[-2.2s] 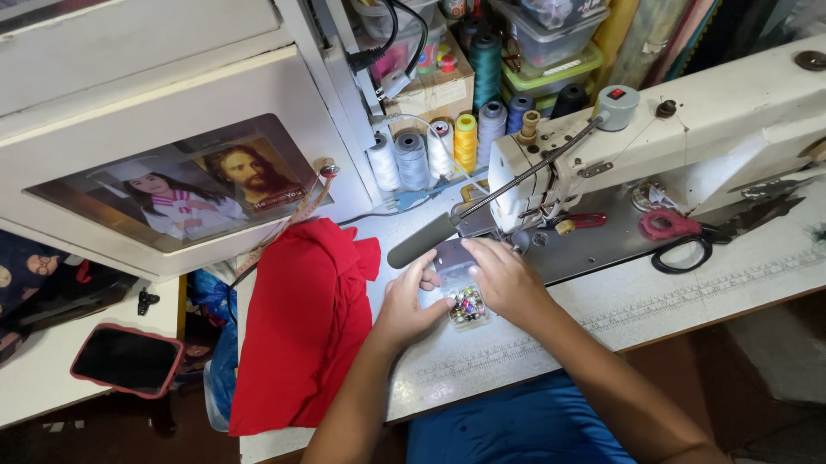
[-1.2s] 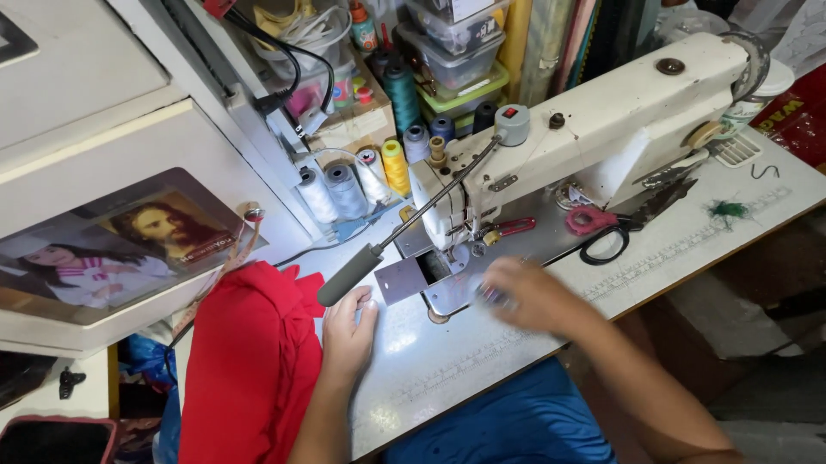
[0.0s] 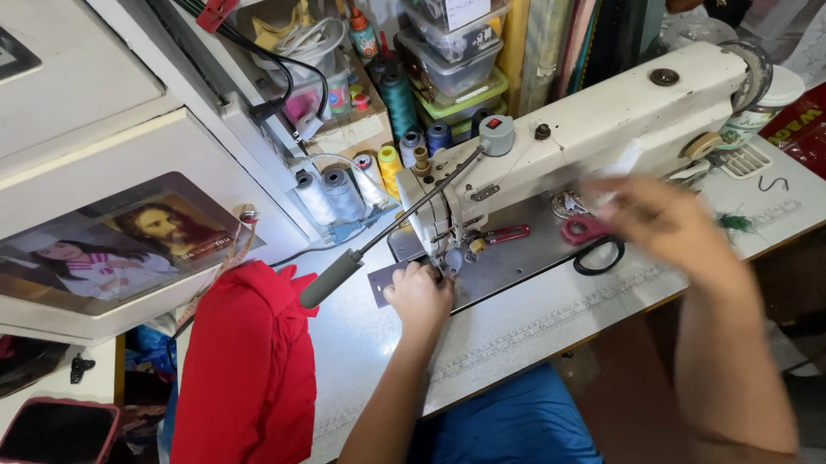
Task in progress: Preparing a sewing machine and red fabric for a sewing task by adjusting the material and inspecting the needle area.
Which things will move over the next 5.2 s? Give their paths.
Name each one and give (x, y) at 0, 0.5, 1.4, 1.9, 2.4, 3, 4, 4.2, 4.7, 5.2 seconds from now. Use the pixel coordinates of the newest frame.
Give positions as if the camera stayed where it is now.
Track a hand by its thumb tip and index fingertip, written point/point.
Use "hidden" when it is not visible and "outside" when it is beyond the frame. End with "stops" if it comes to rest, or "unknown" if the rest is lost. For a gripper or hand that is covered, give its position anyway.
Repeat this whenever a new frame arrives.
metal bobbin slide plate: (385, 284) (385, 284) (385, 284) (385, 284) (385, 284) (385, 284) (385, 284) (385, 284) (393, 275) (404, 271)
left hand: (450, 277)/(438, 280) (441, 295)/(439, 306) (440, 301)/(437, 308) (441, 295)/(441, 303) (435, 298)/(440, 307) (429, 303)/(437, 313) (455, 315)/(457, 316) (445, 309)/(446, 311) (374, 271)/(362, 279) (384, 267)/(376, 279)
right hand: (603, 215)/(587, 188) (778, 41)/(769, 57) (772, 81)/(776, 79) (760, 86)/(750, 88) (755, 66)/(740, 74) (764, 85)/(764, 75) (763, 75)/(745, 81) (739, 81)/(719, 100) (444, 258)/(453, 254) (452, 257)/(456, 262)

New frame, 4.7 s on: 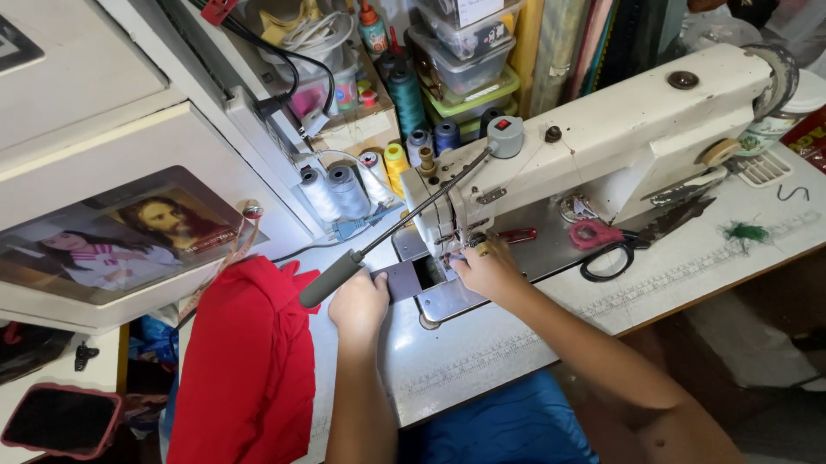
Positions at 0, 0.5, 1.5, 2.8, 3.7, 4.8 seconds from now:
metal bobbin slide plate: (401, 281) (413, 277) (438, 268) hidden (422, 278) (422, 278)
large red garment piece: (250, 365) (250, 365) (250, 365) (250, 365) (247, 369) (254, 442)
left hand: (382, 275)/(370, 282) (392, 272)/(384, 283) (437, 275)/(440, 269) (438, 274)/(451, 265) (277, 379)/(217, 348) outside
right hand: (454, 264)/(463, 259) (462, 263)/(466, 268) (465, 275)/(467, 275) (502, 228)/(495, 225) (478, 279)/(467, 260) (325, 398)/(309, 364)

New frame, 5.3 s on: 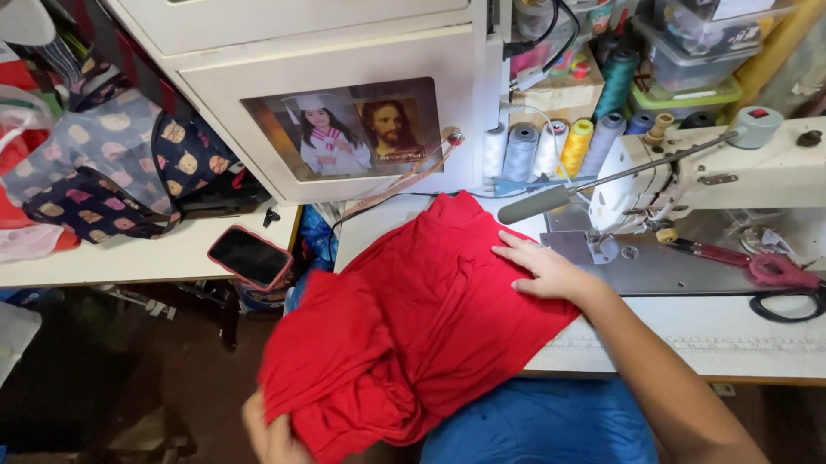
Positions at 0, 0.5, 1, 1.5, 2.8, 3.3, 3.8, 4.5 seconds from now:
large red garment piece: (432, 316) (428, 323) (438, 313) (440, 294) (455, 305) (441, 296) (438, 300) (447, 291)
small crumpled red fabric piece: hidden hidden hidden outside (623, 304) (579, 272) stops
left hand: (288, 400)/(277, 390) outside (336, 457)/(349, 444) outside/(263, 435) (467, 232)/(464, 229) (370, 215)/(396, 206) (392, 201)/(416, 201) (424, 226)/(421, 246)
right hand: (514, 287)/(492, 250) (503, 240)/(494, 216) (469, 338)/(462, 334) (480, 332)/(475, 327) (624, 309)/(631, 288) (480, 269)/(485, 253) (444, 245)/(441, 237) (502, 265)/(516, 269)

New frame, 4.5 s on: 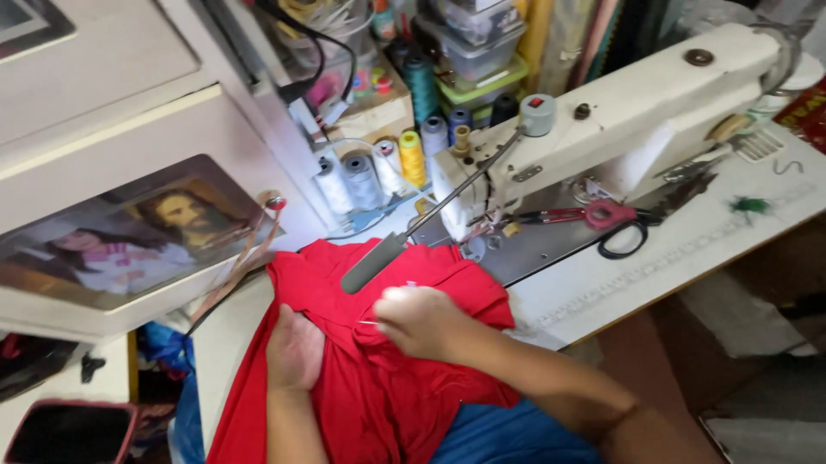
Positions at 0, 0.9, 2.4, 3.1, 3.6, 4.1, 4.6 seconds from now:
large red garment piece: (342, 367) (328, 374) (318, 378) hidden hidden outside (355, 383)
small crumpled red fabric piece: (458, 309) (458, 309) (458, 309) (385, 311) (474, 267) (492, 273) (492, 273)
left hand: (288, 307)/(294, 331) (309, 296)/(310, 271) (399, 422)/(360, 408) unknown
right hand: (383, 322)/(399, 321) (589, 185)/(597, 173) (443, 440)/(414, 390) (386, 288)/(378, 282) (474, 289)/(447, 271) outside (516, 421)/(499, 412)

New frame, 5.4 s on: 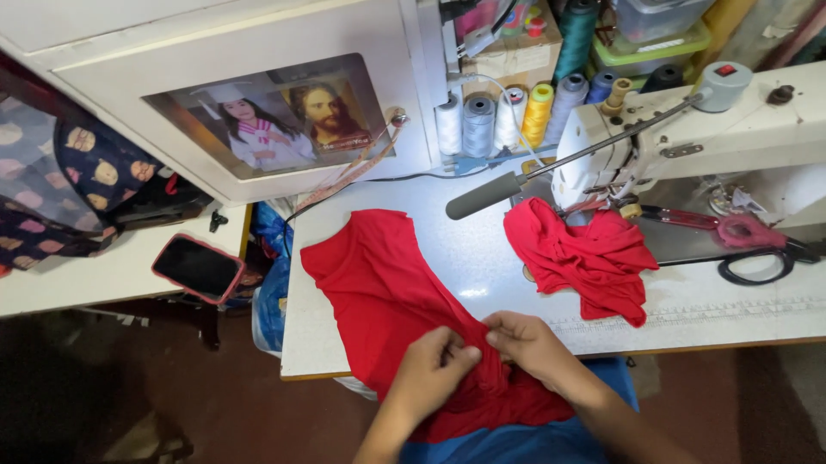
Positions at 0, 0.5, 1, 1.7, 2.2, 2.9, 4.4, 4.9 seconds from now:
large red garment piece: (419, 322) (439, 329) (452, 332) (447, 347) (469, 431) (525, 394) (536, 425) (516, 374)
small crumpled red fabric piece: (581, 258) (581, 258) (581, 258) (581, 258) (581, 258) (560, 252) (412, 223) (412, 223)
left hand: (476, 354)/(459, 359) (447, 370)/(441, 380) (453, 316)/(460, 319) (355, 268)/(354, 257) unknown
right hand: (486, 336)/(477, 335) (546, 317)/(546, 317) (484, 410)/(505, 392) (479, 430)/(464, 415) outside (581, 303)/(571, 255) (725, 433)/(718, 414) (663, 355)/(653, 348)

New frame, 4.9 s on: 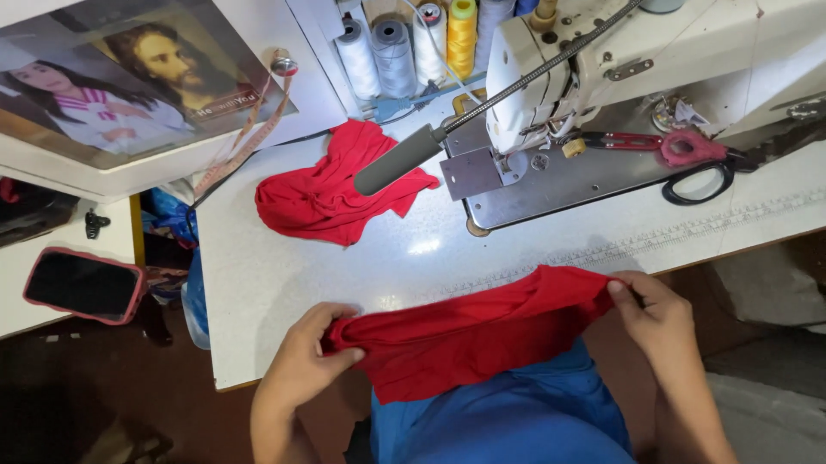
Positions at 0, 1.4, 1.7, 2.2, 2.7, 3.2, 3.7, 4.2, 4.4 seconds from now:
large red garment piece: (471, 335) (484, 335) (490, 323) (490, 329) (482, 325) (498, 323) (497, 326) (489, 332) (487, 331)
left hand: (357, 350)/(359, 313) (441, 355)/(419, 313) (402, 345)/(384, 310) (370, 338)/(376, 331) (374, 326)/(372, 296) (447, 346)/(420, 307) (443, 340)/(410, 303) stops
right hand: (613, 288)/(604, 281) (539, 309)/(545, 270) (573, 300)/(582, 255) (558, 298)/(566, 256) (554, 303)/(570, 256) (558, 303)/(570, 259) (557, 298)/(571, 259) (544, 304)/(555, 261) (551, 302)/(557, 263)

